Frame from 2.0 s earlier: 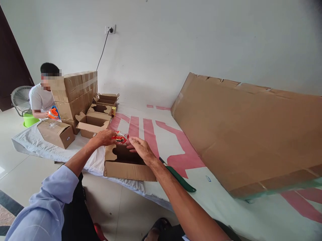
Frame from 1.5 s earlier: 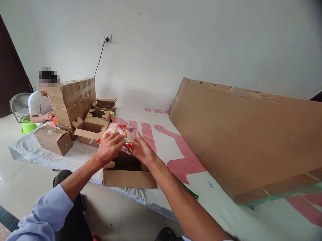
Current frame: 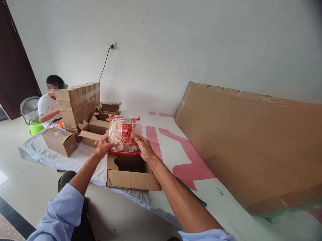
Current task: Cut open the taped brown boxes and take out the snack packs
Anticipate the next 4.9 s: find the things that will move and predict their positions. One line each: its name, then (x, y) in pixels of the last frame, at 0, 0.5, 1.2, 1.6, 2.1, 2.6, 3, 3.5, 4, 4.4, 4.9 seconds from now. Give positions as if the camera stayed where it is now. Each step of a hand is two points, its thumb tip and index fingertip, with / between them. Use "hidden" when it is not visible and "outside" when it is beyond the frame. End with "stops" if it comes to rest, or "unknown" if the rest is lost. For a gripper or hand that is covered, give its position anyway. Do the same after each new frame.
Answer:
red and clear rice cracker pack: (124, 135) (123, 135) (125, 134) (128, 134) (132, 137) (132, 139) (135, 140) (137, 140) (140, 137) (141, 137) (139, 138)
open brown cardboard box: (94, 133) (94, 133) (94, 133) (94, 133) (94, 133) (94, 133) (94, 133) (98, 132) (100, 128) (101, 125) (101, 124)
left hand: (119, 144)/(117, 136) (119, 144)/(117, 136) (120, 142)/(118, 135) (123, 144)/(120, 135) (126, 148)/(124, 137) (119, 160)/(114, 146) (110, 155)/(107, 151) (106, 137)/(103, 144) (108, 135)/(105, 141) (108, 132)/(106, 137) unknown
right hand: (133, 135)/(130, 135) (133, 136)/(129, 137) (132, 144)/(132, 142) (136, 144)/(134, 142) (140, 148)/(138, 145) (143, 149)/(141, 146) (146, 150)/(146, 147) (147, 152)/(147, 150) (151, 151)/(149, 149) (152, 151)/(150, 148) (150, 152)/(149, 151)

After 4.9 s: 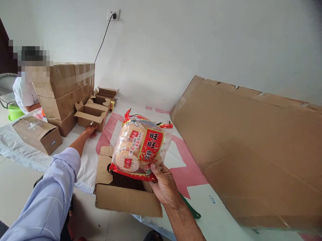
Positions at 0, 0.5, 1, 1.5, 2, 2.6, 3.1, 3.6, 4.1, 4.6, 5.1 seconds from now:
red and clear rice cracker pack: (140, 147) (140, 152) (142, 157) (119, 146) (82, 126) (94, 118) stops
open brown cardboard box: (127, 188) (127, 188) (122, 183) (81, 172) (80, 150) (80, 141) (81, 137) (86, 130) (87, 128) (85, 131) (85, 131)
taped brown cardboard box: (37, 135) (37, 135) (37, 135) (37, 135) (37, 135) (37, 135) (37, 135) (37, 135) (37, 135) (37, 135) (71, 155)
green utility knife: (192, 210) (192, 210) (192, 210) (192, 210) hidden hidden (173, 187) (172, 184) (171, 184) (172, 187) (172, 187)
right hand: (151, 162)/(147, 157) (149, 162)/(146, 156) (152, 161)/(150, 156) (131, 147)/(134, 145) (94, 131)/(97, 129) (133, 154)/(131, 149) (169, 187)/(169, 184) stops

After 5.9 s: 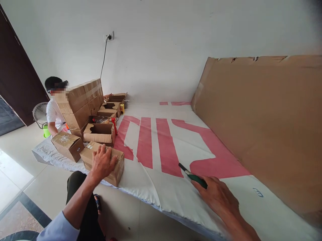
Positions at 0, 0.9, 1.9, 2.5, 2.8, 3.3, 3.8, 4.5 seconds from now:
open brown cardboard box: (99, 134) (99, 133) (106, 128) (105, 131) stops
taped brown cardboard box: (103, 163) (120, 170) (120, 170) (125, 172) (130, 174) (135, 176) stops
green utility knife: (194, 177) (193, 176) hidden (196, 177) (187, 171) (137, 159) (119, 161) (119, 157)
left hand: (115, 156)/(112, 150) (103, 138)/(100, 143) (109, 132)/(107, 137) (103, 154)/(104, 152) (106, 158)/(106, 157) (109, 166)/(113, 158) stops

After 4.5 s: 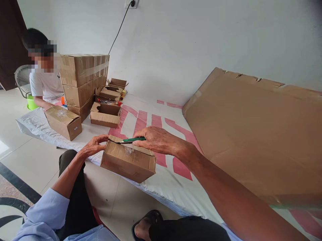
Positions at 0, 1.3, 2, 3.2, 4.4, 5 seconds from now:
taped brown cardboard box: (128, 159) (126, 157) (128, 155) (138, 154) (138, 157) (140, 161)
purple soft pack: hidden (145, 153) (145, 153) (145, 153) (138, 152) (160, 148)
green utility knife: (132, 140) (187, 163) (187, 166) (206, 182) stops
left hand: (112, 147)/(115, 140) (111, 147)/(114, 135) (109, 159)/(117, 131) (109, 136)/(112, 127) (126, 165)/(120, 139) (129, 158)/(130, 138)
right hand: (132, 142)/(136, 147) (182, 169)/(181, 165) (171, 165)/(170, 159) (170, 155)/(170, 148) (143, 157)/(138, 147) (154, 153)/(153, 139)

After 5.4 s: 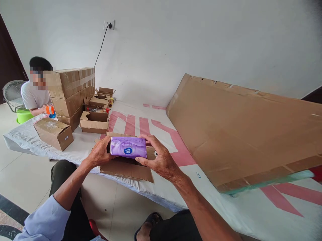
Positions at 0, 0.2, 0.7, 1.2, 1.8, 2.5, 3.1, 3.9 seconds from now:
purple soft pack: (128, 147) (129, 142) (128, 139) (127, 139) (127, 139) (127, 140) (123, 142) (136, 137)
left hand: (119, 154)/(118, 143) (123, 153)/(121, 139) (122, 149)/(123, 139) (120, 148)/(122, 138) (120, 148)/(122, 137) (120, 149)/(121, 139) (121, 151)/(120, 140) (121, 168)/(121, 146)
right hand: (136, 157)/(137, 137) (133, 152)/(135, 134) (134, 143)/(131, 140) (134, 143)/(130, 140) (135, 142)/(129, 139) (134, 144)/(129, 142) (134, 146)/(130, 143) (147, 144)/(145, 138)

